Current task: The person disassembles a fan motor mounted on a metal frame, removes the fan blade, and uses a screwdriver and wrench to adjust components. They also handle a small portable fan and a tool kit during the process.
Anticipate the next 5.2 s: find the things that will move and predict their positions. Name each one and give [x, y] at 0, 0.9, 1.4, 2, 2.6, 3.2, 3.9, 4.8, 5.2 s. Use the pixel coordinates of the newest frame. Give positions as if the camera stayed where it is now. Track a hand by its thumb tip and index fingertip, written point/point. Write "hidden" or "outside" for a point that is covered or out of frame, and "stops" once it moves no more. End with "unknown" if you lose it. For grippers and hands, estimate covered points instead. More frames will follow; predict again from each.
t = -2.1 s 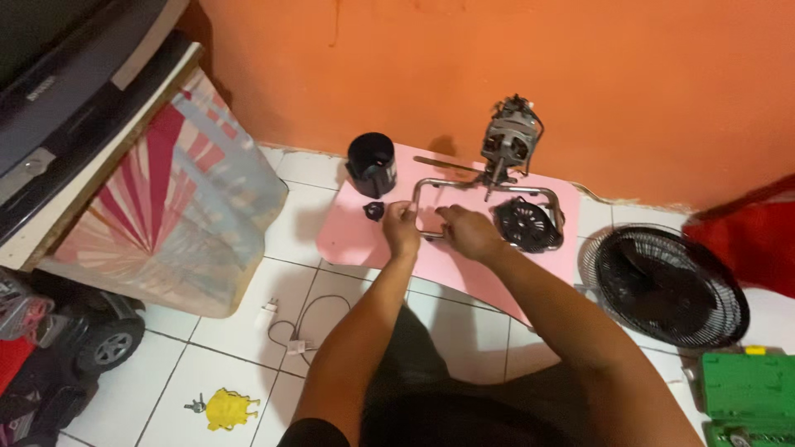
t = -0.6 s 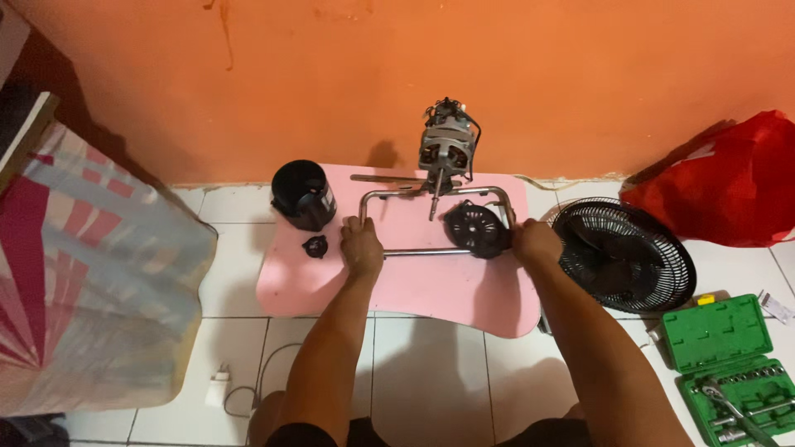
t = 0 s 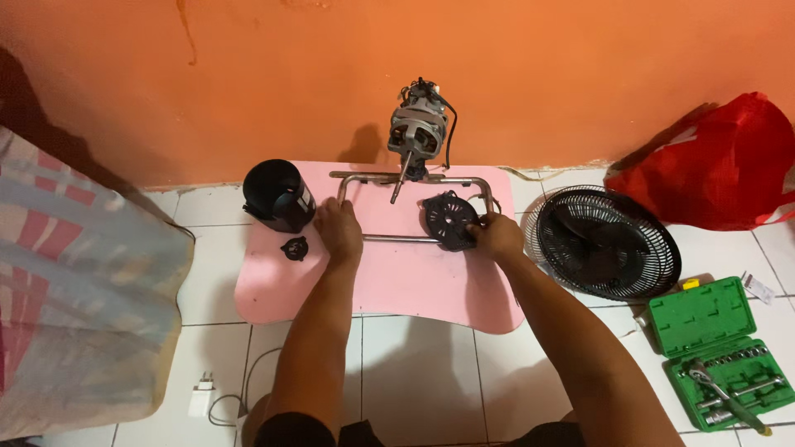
fan motor on metal frame: [416, 168] [440, 178] stops
round black vented motor cover: [450, 220] [614, 252] [634, 273] [630, 252] [630, 252] hidden hidden hidden hidden
small tool case with clear lid: [553, 293] [553, 293] [553, 293] [553, 293] [550, 279] [584, 281] [523, 255] [418, 272] [424, 263]
gray and red screwdriver: [489, 211] [642, 312] [652, 319] [657, 312] [623, 326] stops
left hand: [351, 212]/[350, 208] [580, 244]/[600, 237] [631, 285]/[633, 265] [631, 316]/[638, 303] [578, 299]/[564, 286] [607, 307]/[567, 264] [524, 308]/[504, 241] [432, 269]/[388, 240] [427, 255]/[391, 248]
right hand: [470, 229]/[479, 226] [628, 244]/[627, 243] [654, 273]/[652, 276] [684, 291]/[691, 289] [640, 319]/[638, 309] [613, 263]/[611, 271] [546, 222]/[536, 227] [460, 329]/[450, 275] [467, 329]/[449, 277]

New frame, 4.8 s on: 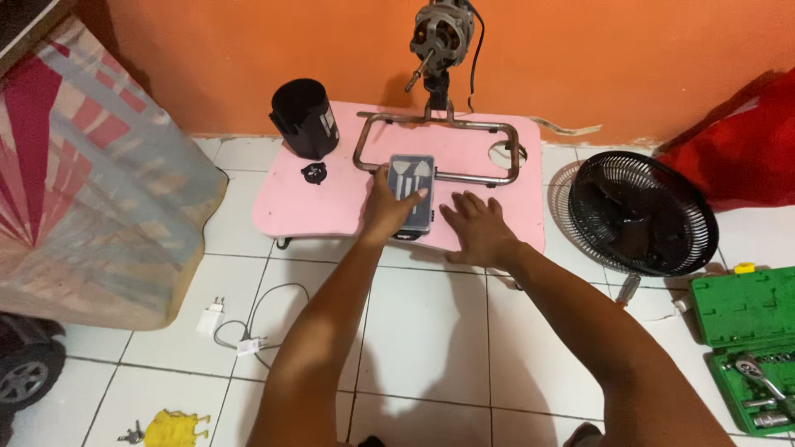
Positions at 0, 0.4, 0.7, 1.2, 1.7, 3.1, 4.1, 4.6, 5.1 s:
black cylindrical motor housing: [304, 118] [304, 118] [304, 118] [304, 118] [304, 118] [509, 142] [624, 215] [641, 217] [641, 217]
small tool case with clear lid: [411, 194] [419, 191] [417, 188] [435, 187] [430, 189] [417, 191] [417, 191] [447, 198] [413, 201]
left hand: [424, 191]/[387, 165] [422, 181]/[390, 179] [415, 181]/[371, 170] [417, 191]/[398, 198] [378, 161]/[353, 130] [484, 185]/[500, 168] [562, 203]/[581, 165] [431, 195]/[425, 167] [406, 233]/[384, 179]
right hand: [447, 256]/[443, 203] [454, 254]/[441, 204] [432, 232]/[453, 175] [448, 218]/[455, 172] [444, 217]/[451, 173] [542, 149]/[545, 137] [626, 218]/[654, 202] [475, 191]/[480, 185] [445, 187]/[461, 187]

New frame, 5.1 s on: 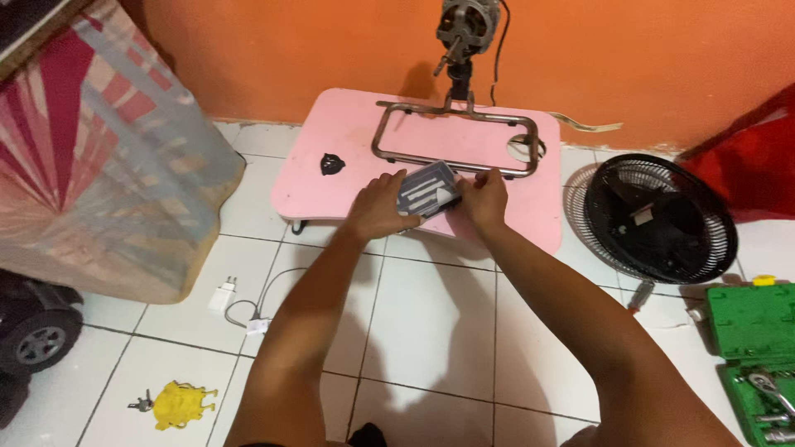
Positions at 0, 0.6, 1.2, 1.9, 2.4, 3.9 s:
small tool case with clear lid: [427, 191] [352, 173] [357, 166] [351, 178] [342, 184] [342, 184]
left hand: [418, 222]/[400, 168] [365, 204]/[326, 167] [374, 199]/[332, 163] [300, 167]/[269, 159] [516, 184]/[516, 165] [648, 236]/[651, 213]
right hand: [460, 180]/[476, 181] [357, 179]/[369, 191] [366, 170]/[366, 178] [411, 181]/[416, 175] [513, 201]/[509, 177] [660, 307]/[663, 295]

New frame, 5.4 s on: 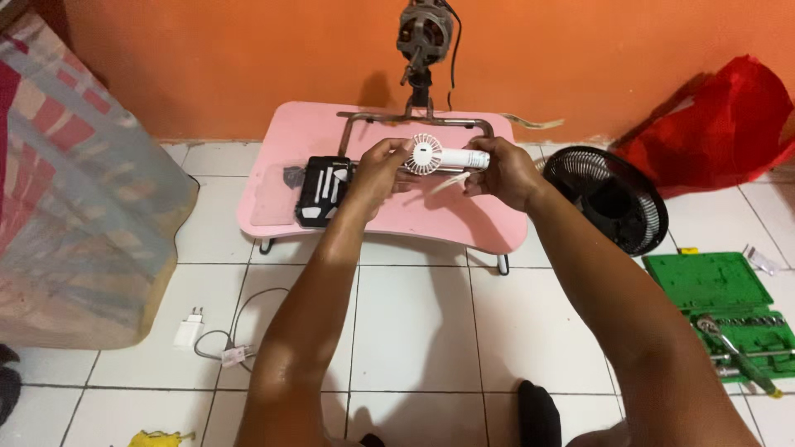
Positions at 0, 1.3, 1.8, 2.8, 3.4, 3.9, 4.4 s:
small white portable fan: [441, 155] [424, 156] [412, 157] [407, 163] [422, 155] [396, 136] [390, 139]
left hand: [409, 142]/[415, 144] [412, 159]/[402, 133] [399, 158]/[390, 141] [402, 153]/[395, 140] [409, 149]/[399, 136] [392, 131]/[376, 113] [384, 132]/[369, 118]
right hand: [483, 140]/[466, 151] [447, 155]/[436, 168] [424, 179]/[425, 169] [419, 167]/[412, 170] [434, 139]/[413, 154] [420, 150]/[408, 161] [418, 164]/[405, 167]

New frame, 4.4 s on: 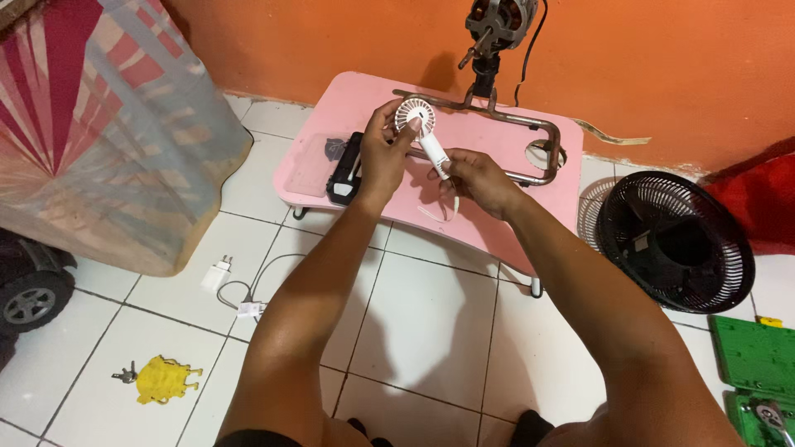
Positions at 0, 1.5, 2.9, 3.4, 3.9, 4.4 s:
small white portable fan: [422, 130] [430, 127] [437, 135] [436, 136] [437, 138] [421, 128]
left hand: [416, 122]/[404, 103] [417, 140]/[418, 120] [436, 150]/[435, 122] [436, 150]/[434, 123] [437, 153]/[437, 123] [424, 143]/[417, 114]
right hand: [448, 163]/[434, 163] [430, 170]/[429, 152] [426, 197]/[450, 155] [424, 198]/[449, 155] [429, 197]/[450, 153] [450, 191]/[452, 189]

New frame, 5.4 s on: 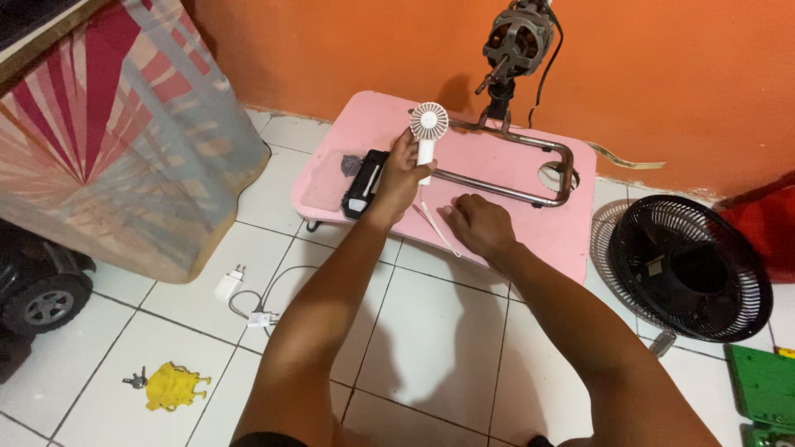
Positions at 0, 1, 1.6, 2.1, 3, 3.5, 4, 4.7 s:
small white portable fan: [427, 135] [455, 148] [456, 151] [460, 155] [462, 156] [461, 157] [460, 147] [455, 145]
left hand: [434, 165]/[420, 126] [450, 173]/[444, 131] [446, 173]/[445, 138] [448, 177]/[459, 148] [451, 172]/[466, 155] [448, 171]/[464, 155] [457, 171]/[448, 131] [458, 156]/[448, 114]
right hand: [443, 210]/[455, 211] [485, 154]/[474, 139] [488, 142]/[457, 144] [489, 146]/[460, 148] [494, 152]/[465, 146] [494, 150]/[463, 149] [496, 139]/[471, 137] [471, 151]/[474, 122]

